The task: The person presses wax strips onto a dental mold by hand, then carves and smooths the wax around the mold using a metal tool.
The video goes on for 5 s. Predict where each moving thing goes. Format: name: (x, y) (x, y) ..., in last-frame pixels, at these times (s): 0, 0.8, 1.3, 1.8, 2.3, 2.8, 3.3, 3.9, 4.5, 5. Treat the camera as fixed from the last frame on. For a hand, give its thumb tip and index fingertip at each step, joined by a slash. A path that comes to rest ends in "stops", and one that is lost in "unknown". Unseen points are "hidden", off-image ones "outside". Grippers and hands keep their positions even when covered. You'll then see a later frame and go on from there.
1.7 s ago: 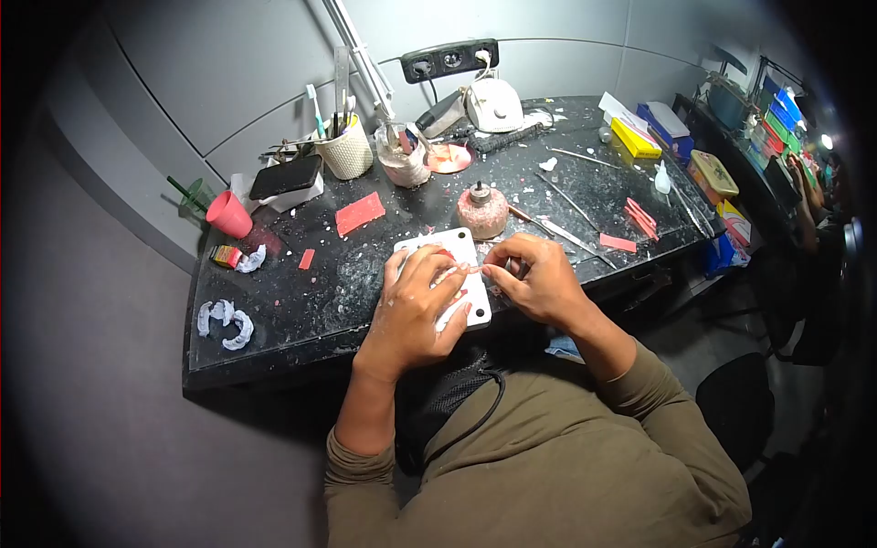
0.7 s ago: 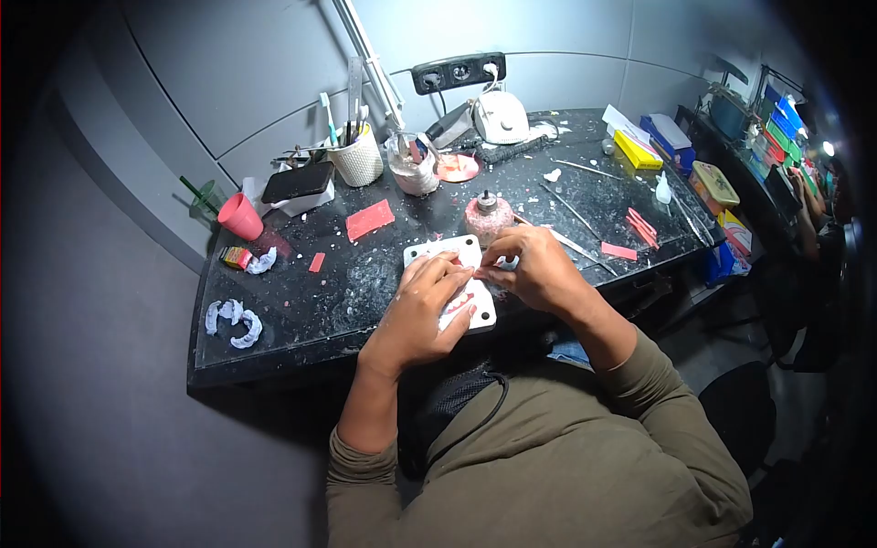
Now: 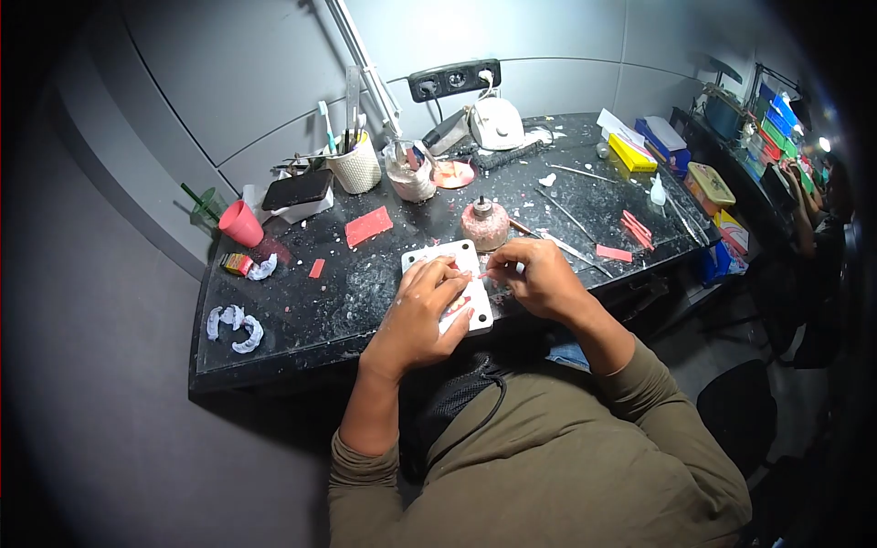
left hand: (466, 311)/(469, 278) (469, 315)/(477, 278) (466, 313)/(478, 277) (466, 312)/(477, 276) (469, 312)/(474, 259) (466, 312)/(473, 280) (467, 312)/(471, 283) (467, 314)/(477, 277) (465, 315)/(476, 277) (466, 313)/(464, 269)

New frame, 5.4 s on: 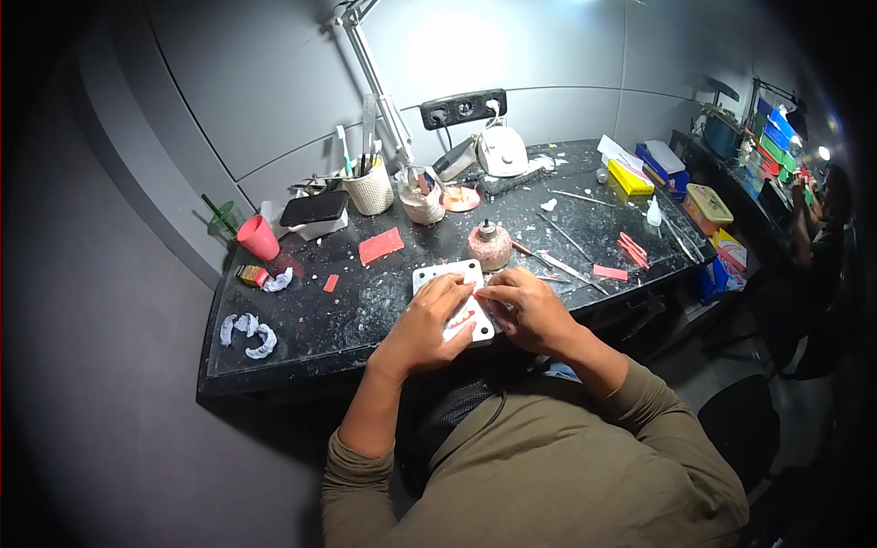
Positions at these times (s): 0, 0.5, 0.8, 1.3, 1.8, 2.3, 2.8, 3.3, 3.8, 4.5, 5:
red wax strip: (476, 292) (476, 295) (476, 296) (478, 294) (477, 296) (478, 299) (482, 296) (482, 293) (480, 294) (471, 308) (469, 308)
left hand: (470, 326)/(470, 288) (470, 326)/(472, 297) (470, 326)/(473, 298) (469, 325)/(474, 297) (469, 324)/(472, 297) (470, 324)/(470, 299) (469, 325)/(476, 298) (468, 326)/(477, 297) (468, 325)/(478, 295) (436, 298)/(422, 278) (445, 299)/(415, 271)
right hand: (495, 309)/(482, 296) (495, 302)/(485, 293) (498, 299)/(487, 292) (492, 294)/(491, 291) (487, 296)/(485, 292) (505, 311)/(483, 300) (509, 308)/(484, 293) (509, 309)/(489, 288) (507, 319)/(482, 297) (499, 329)/(494, 280) (483, 324)/(489, 272)

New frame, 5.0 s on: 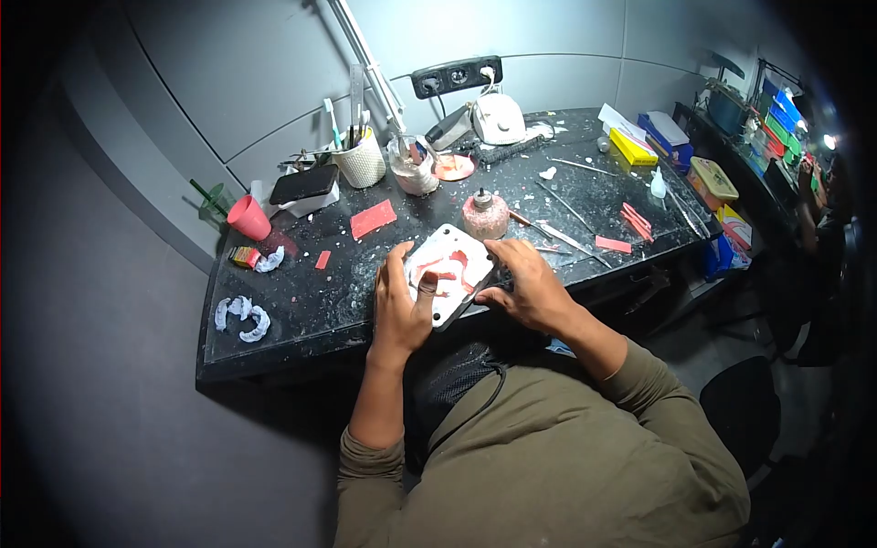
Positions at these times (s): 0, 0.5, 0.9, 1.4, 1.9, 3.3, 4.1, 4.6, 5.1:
metal dental flask with denture mold: (447, 275) (431, 282) (398, 262) (363, 220) (371, 230) (351, 219) stops
red wax strip: (465, 282) (476, 307) (422, 273) (385, 238) (386, 250) (367, 228) (374, 235) (366, 233) (367, 234)
metal wax carving tool: (566, 207) (566, 207) (566, 207) (560, 196) (554, 107) (529, 145) (528, 151) (521, 150) (516, 140)
left hand: (438, 273)/(407, 244) (336, 300)/(368, 252) (375, 243)/(422, 214) (316, 204)/(380, 177) (312, 213)/(390, 188) (288, 236)/(350, 184) (289, 226)/(365, 179) stops
right hand: (480, 299)/(486, 243) (498, 295)/(509, 251) (520, 242)/(532, 220) (573, 208)/(571, 191) (544, 118)/(545, 115) (514, 144)/(514, 152) (524, 142)/(528, 153) (520, 143)/(522, 151) (503, 141)/(502, 143)

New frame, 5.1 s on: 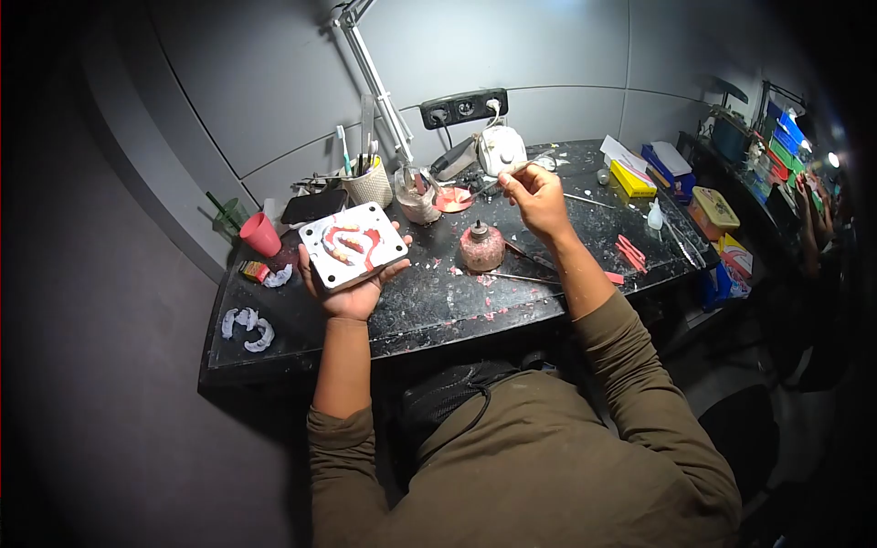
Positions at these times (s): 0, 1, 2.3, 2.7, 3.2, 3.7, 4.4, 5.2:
metal dental flask with denture mold: (354, 247) (414, 279) stops
red wax strip: (369, 259) (430, 291) (439, 306) (440, 306) (431, 306) (437, 310) (435, 307) (432, 303)
metal wax carving tool: (513, 174) (530, 196) (496, 263) (490, 266) (532, 229) (477, 315) (494, 249) (509, 185)
left hand: (294, 249)/(367, 210) (351, 276)/(425, 241) (348, 297)/(408, 249) (358, 296)/(409, 249) (348, 279)/(425, 245) (350, 285)/(409, 251) (347, 282)/(411, 246) (348, 281)/(422, 245)
right hand: (500, 175)/(500, 177) (524, 195)/(524, 196) (485, 271)/(487, 265) (483, 273)/(486, 265) (521, 234)/(512, 230) (463, 317)/(447, 293) (504, 260)/(484, 241) (509, 182)/(510, 178)

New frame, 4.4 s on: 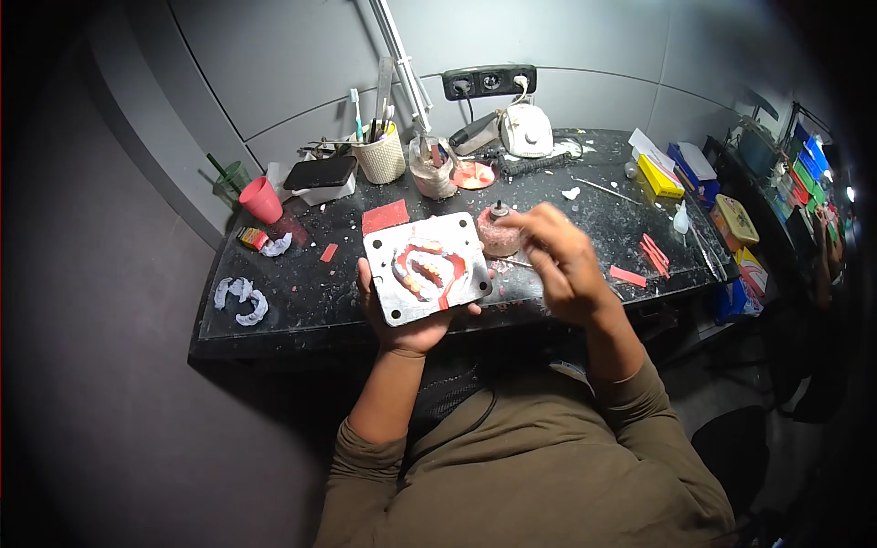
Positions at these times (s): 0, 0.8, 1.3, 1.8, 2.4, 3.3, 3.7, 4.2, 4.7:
red wax strip: (445, 293) (443, 289) (438, 276) stops
metal wax carving tool: (518, 235) (538, 167) (561, 187) (561, 189) (505, 246) (508, 242) (543, 166) (551, 178) (558, 189)
left hand: (350, 259)/(424, 223) (351, 258)/(436, 223) (361, 251)/(447, 225) stops
right hand: (530, 249)/(509, 226) (538, 164)/(540, 159) (567, 184)/(564, 177) (566, 185)/(565, 179) (512, 239)/(508, 233) (517, 232)/(512, 226) (544, 160)/(544, 155) (562, 173)/(558, 170) (568, 184)/(565, 179)

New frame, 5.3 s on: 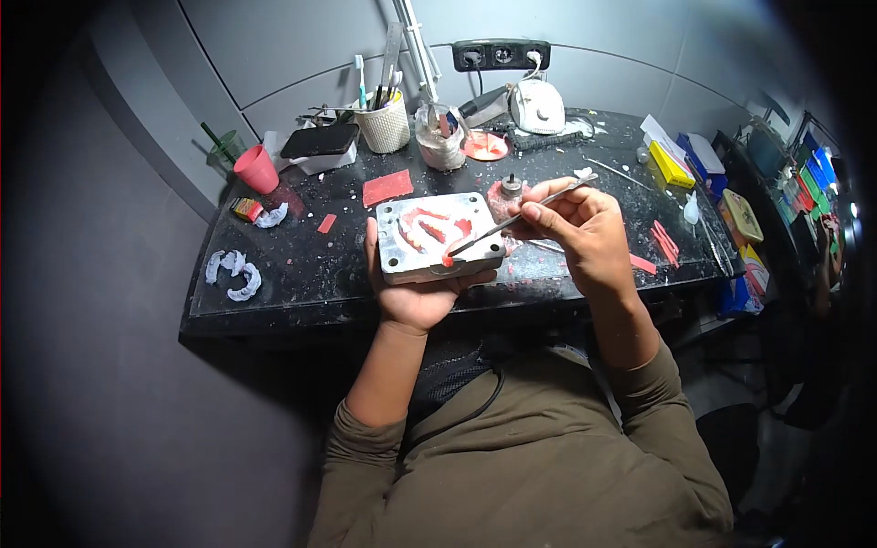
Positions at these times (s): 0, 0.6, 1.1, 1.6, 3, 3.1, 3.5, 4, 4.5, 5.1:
metal wax carving tool: (522, 214) (521, 213) (518, 216) (534, 205) (570, 163) (570, 162) (533, 198) (518, 213) (515, 213) (582, 158)
right hand: (532, 205)/(527, 197) (525, 204)/(522, 200) (523, 208)/(520, 201) (537, 196)/(533, 191) (584, 156)/(579, 153) (584, 156)/(579, 154) (545, 190)/(539, 183) (516, 208)/(513, 201) (511, 207)/(510, 201) (558, 162)/(552, 154)

